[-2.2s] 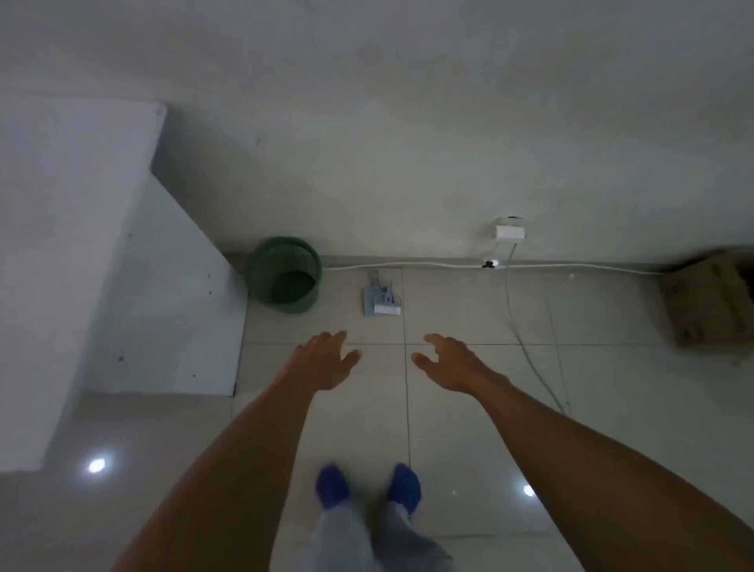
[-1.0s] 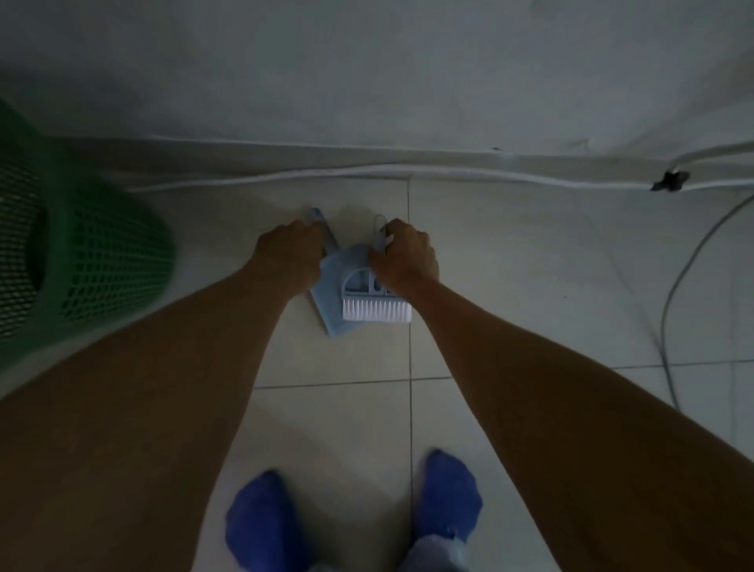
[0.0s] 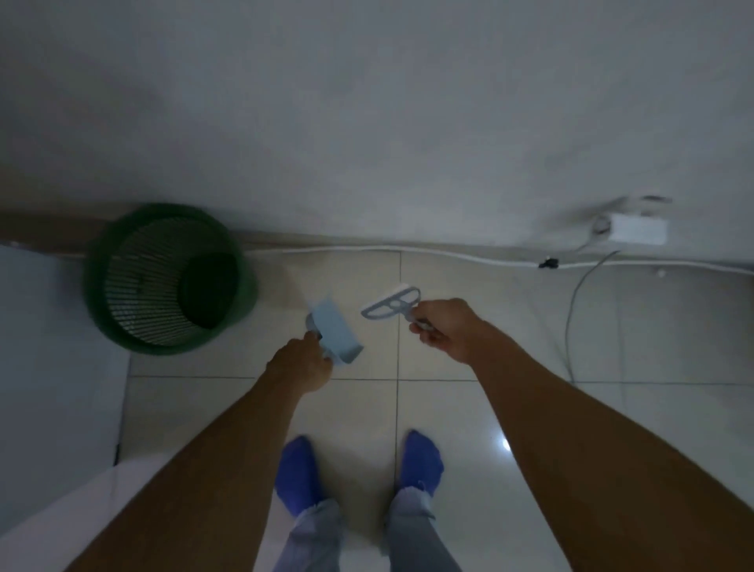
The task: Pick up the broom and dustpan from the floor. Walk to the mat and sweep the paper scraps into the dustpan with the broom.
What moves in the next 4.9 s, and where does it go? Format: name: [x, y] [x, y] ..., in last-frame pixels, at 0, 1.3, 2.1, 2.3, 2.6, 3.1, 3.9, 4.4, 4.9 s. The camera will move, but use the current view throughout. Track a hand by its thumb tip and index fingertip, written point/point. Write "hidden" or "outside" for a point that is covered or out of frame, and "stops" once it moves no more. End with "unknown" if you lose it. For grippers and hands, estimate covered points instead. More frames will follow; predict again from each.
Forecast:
small blue dustpan: [335, 331] hidden hidden hidden hidden hidden outside outside outside
small blue hand broom: [395, 304] hidden hidden hidden hidden hidden outside outside outside

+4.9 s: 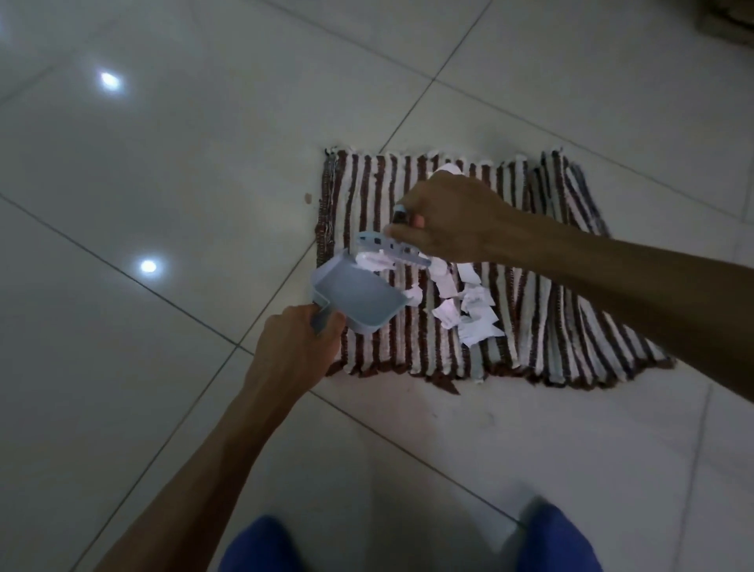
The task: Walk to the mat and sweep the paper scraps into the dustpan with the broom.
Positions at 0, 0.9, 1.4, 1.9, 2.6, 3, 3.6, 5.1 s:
small blue dustpan: [358, 294] [358, 304] [397, 331] [409, 341] [418, 348] [416, 351] [421, 356] [420, 223]
small blue hand broom: [391, 244] [392, 254] [459, 247] [449, 267] [475, 292] [450, 295] [450, 298] [440, 190]
white paper scraps: [454, 289] [454, 289] [445, 286] [434, 319] [434, 336] [421, 338] [420, 341] [419, 226]
left hand: [337, 309]/[318, 343] [337, 318]/[326, 352] [376, 347]/[372, 371] [390, 353]/[380, 378] [395, 365]/[387, 366] [393, 370]/[378, 392] [399, 373]/[386, 376] [399, 228]/[382, 258]
right hand: [384, 223]/[417, 237] [388, 253]/[411, 262] [460, 237]/[477, 248] [451, 254]/[460, 263] [485, 295]/[495, 304] [464, 286]/[463, 296] [455, 269]/[466, 288] [438, 165]/[450, 166]

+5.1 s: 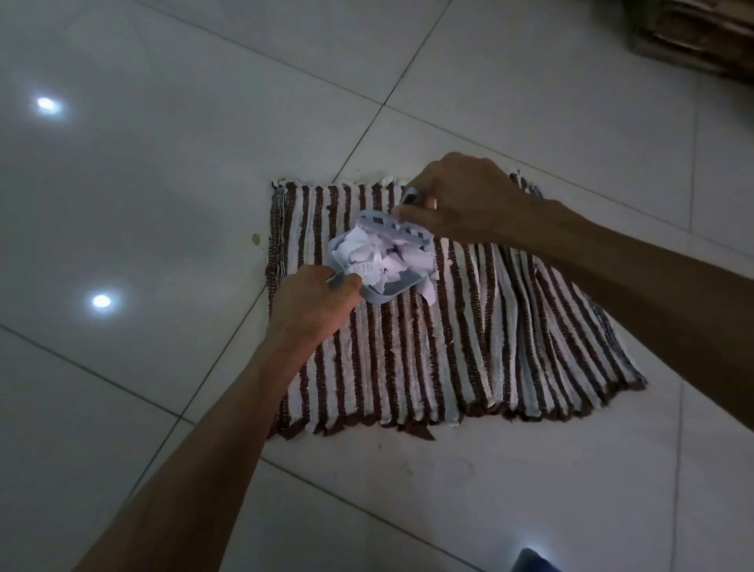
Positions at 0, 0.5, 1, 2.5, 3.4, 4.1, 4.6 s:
small blue dustpan: [377, 262] [376, 273] [367, 303] [376, 336] [388, 356] [378, 284] [280, 182]
small blue hand broom: [396, 225] [381, 239] [420, 226] [416, 275] [409, 333] [398, 251] [330, 112]
white paper scraps: [379, 257] [378, 270] [374, 295] [381, 329] [388, 356] [375, 287] [276, 186]
left hand: [355, 268]/[338, 303] [350, 279]/[331, 313] [343, 309]/[322, 345] [350, 346]/[332, 382] [376, 372]/[367, 391] [360, 297]/[351, 335] [237, 233]/[192, 304]
right hand: [390, 201]/[405, 198] [376, 221]/[399, 225] [413, 212]/[445, 224] [415, 270]/[444, 289] [403, 317]/[436, 340] [393, 214]/[420, 231] [321, 47]/[409, 112]

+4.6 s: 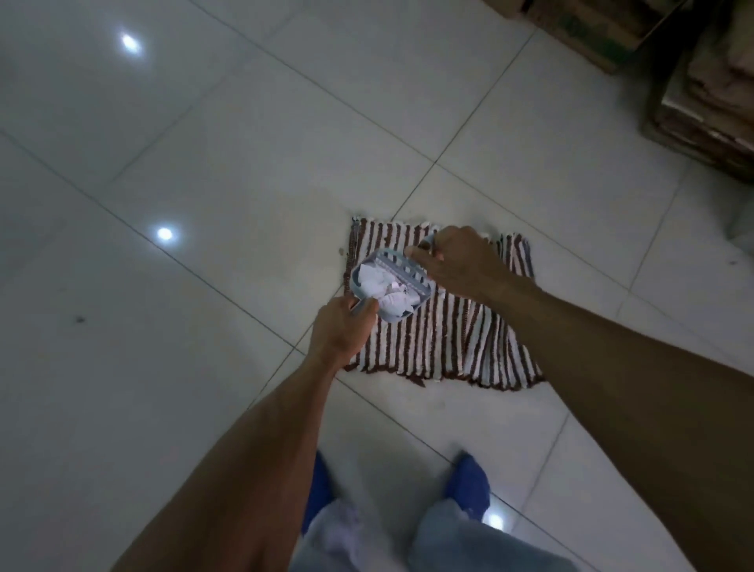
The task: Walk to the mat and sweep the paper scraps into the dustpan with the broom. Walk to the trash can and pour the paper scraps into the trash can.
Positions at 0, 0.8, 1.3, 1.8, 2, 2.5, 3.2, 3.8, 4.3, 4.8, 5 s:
small blue dustpan: [388, 287] [146, 138] hidden hidden hidden hidden outside outside outside outside outside
small blue hand broom: [408, 268] hidden hidden hidden hidden hidden hidden outside hidden outside outside
white paper scraps: [386, 288] [146, 154] outside hidden hidden hidden outside outside stops

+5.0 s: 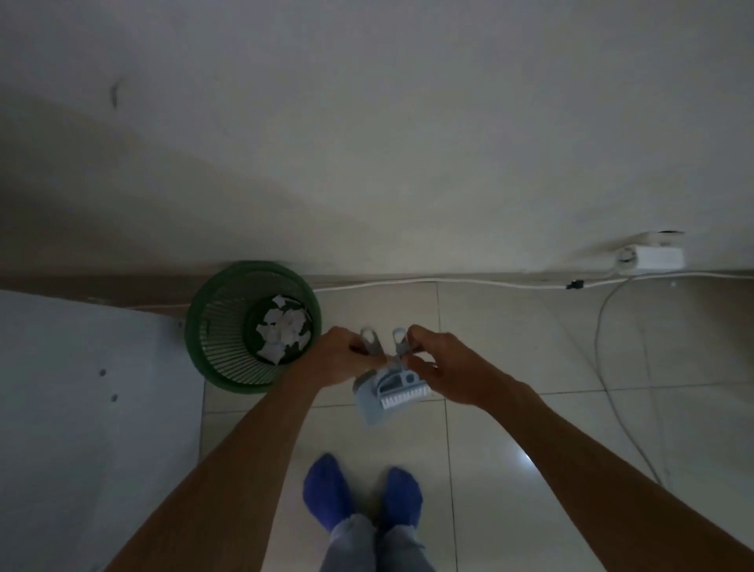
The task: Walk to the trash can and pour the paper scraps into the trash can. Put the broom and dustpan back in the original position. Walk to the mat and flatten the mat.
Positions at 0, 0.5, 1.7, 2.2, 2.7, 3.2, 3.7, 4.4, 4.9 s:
small blue dustpan: [376, 395] [379, 346] [377, 326] [378, 332] [378, 332] [378, 332] hidden hidden hidden
small blue hand broom: [402, 383] [403, 352] [389, 331] [389, 331] [389, 331] [389, 331] hidden hidden hidden
left hand: [391, 360]/[374, 373] [381, 344]/[371, 339] [382, 337]/[367, 318] [402, 333]/[367, 291] unknown
right hand: [403, 356]/[406, 356] [410, 324]/[414, 330] [396, 314]/[405, 301] [415, 303]/[419, 293] unknown

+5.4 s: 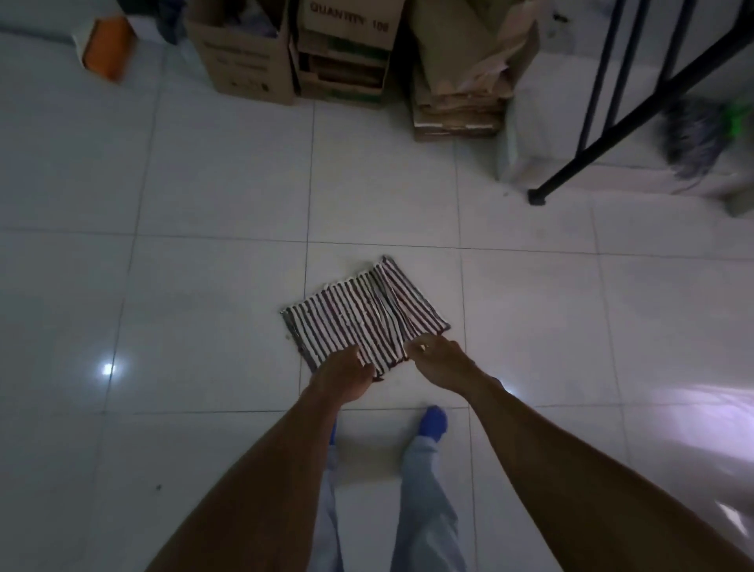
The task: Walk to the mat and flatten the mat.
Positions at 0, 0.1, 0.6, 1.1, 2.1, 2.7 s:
brown and white striped mat: [364, 322] [364, 322] [364, 322] [360, 322] [374, 313] [378, 313]
left hand: [372, 362]/[355, 347] [377, 356]/[359, 347] [380, 335]/[367, 328] [371, 340]/[353, 321] [362, 333]/[351, 311] [366, 334]/[354, 312]
right hand: [406, 343]/[408, 352] [409, 338]/[411, 349] [401, 324]/[406, 330] [394, 317]/[402, 297] [407, 325]/[417, 309] [410, 326]/[420, 311]

